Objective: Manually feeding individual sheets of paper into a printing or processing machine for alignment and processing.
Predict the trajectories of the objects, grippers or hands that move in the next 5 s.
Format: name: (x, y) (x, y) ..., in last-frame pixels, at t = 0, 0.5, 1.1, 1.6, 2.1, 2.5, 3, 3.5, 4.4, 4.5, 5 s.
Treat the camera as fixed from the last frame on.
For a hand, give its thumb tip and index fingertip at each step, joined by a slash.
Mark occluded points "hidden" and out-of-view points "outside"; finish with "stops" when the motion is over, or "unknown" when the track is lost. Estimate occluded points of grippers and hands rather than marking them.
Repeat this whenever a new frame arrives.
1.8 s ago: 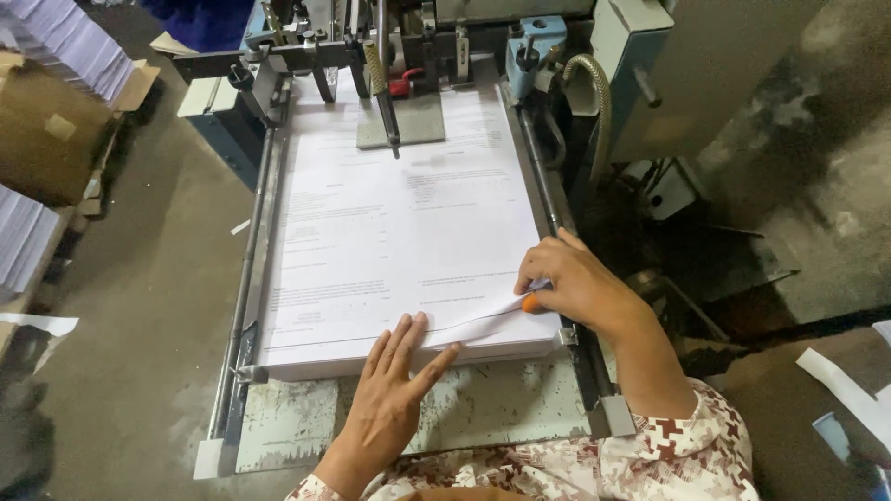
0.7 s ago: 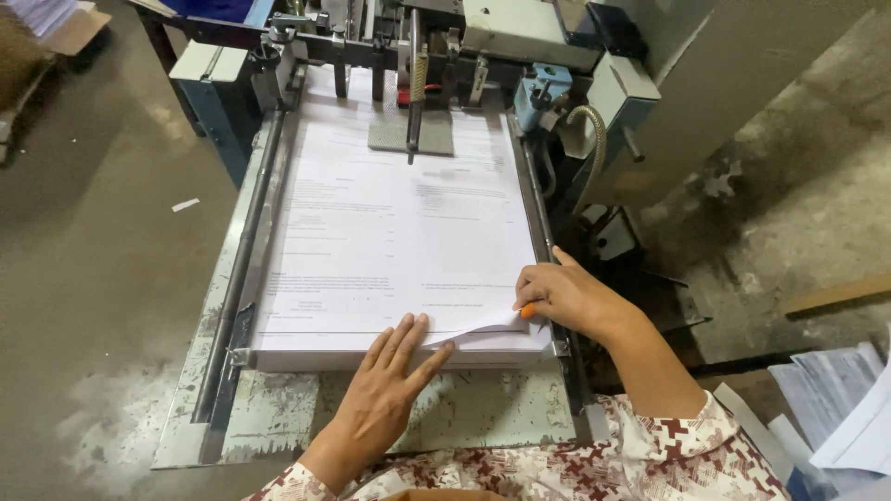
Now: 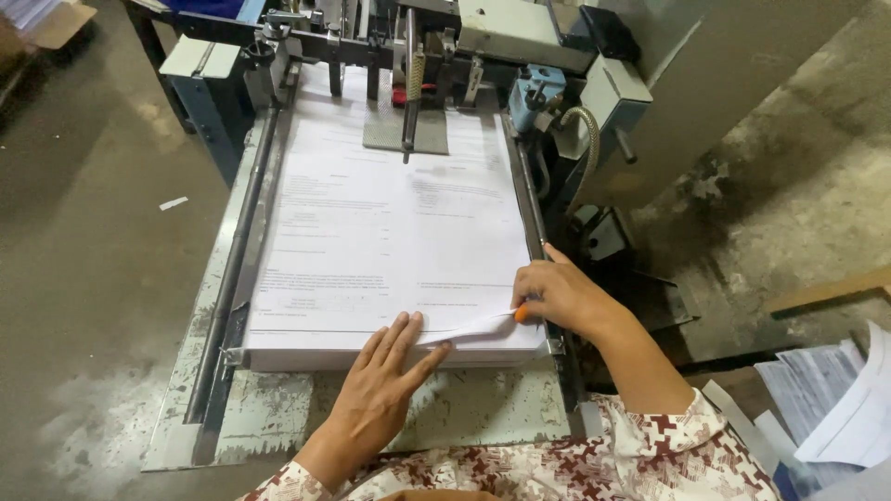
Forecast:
right hand: (513, 316)/(518, 317) (516, 311)/(516, 323) (515, 317)/(518, 315) (515, 324)/(519, 316) (514, 322)/(514, 311) (517, 343)/(506, 313) (513, 311)/(512, 311) (511, 327)/(515, 309) (510, 309)/(514, 314) (513, 306)/(512, 316) (514, 333)/(508, 318)

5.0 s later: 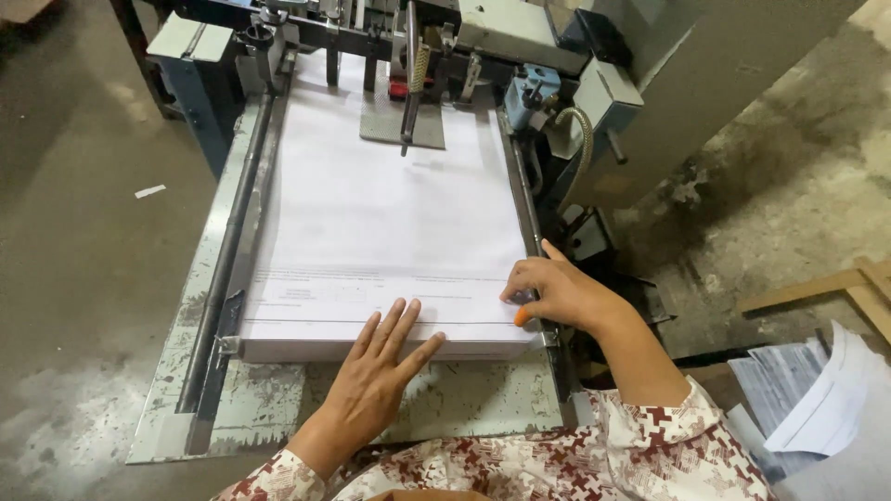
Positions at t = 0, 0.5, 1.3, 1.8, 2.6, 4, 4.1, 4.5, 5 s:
right hand: (512, 324)/(506, 310) (508, 308)/(512, 309) (512, 310)/(508, 303) (507, 306)/(510, 304) (514, 309)/(509, 303) (509, 323)/(512, 309) (509, 314)/(513, 308) (509, 303)/(507, 313) (512, 321)/(505, 306)

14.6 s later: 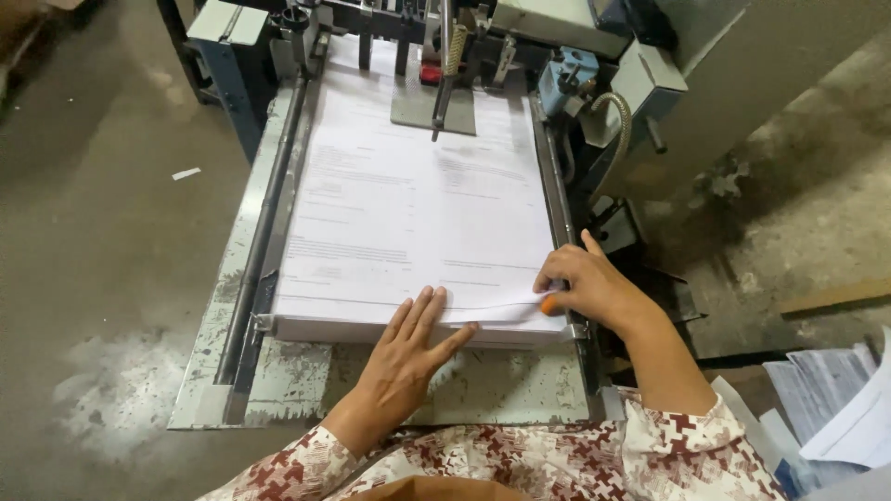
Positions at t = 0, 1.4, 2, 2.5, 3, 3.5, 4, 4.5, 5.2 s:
left hand: (409, 363)/(475, 323) (405, 362)/(479, 324) (434, 357)/(478, 322) (403, 362)/(478, 324) (405, 361)/(470, 325) (402, 361)/(470, 318) (409, 362)/(474, 321) (405, 367)/(477, 327) (401, 362)/(475, 323)
right hand: (543, 310)/(540, 299) (536, 305)/(545, 302) (541, 301)/(543, 299) (544, 315)/(530, 275) (546, 319)/(528, 272) (545, 308)/(538, 294) (545, 301)/(546, 300) stops

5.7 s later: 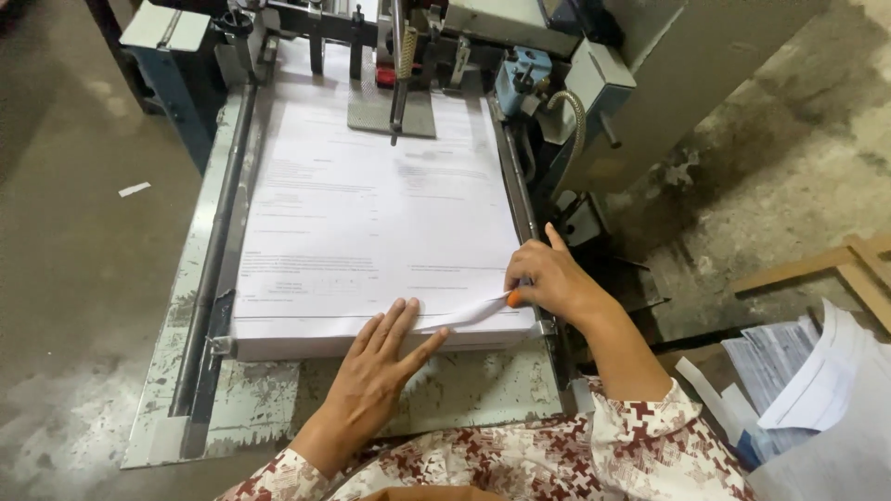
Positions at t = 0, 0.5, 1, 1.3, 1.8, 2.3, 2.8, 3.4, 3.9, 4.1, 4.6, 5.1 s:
right hand: (507, 302)/(513, 300) (506, 303)/(511, 300) (506, 308)/(509, 300) (511, 306)/(505, 298) (509, 307)/(508, 300) (508, 303)/(511, 301) (509, 303)/(512, 302) (510, 307)/(507, 300) (511, 302)/(509, 299) (512, 325)/(509, 300) stops

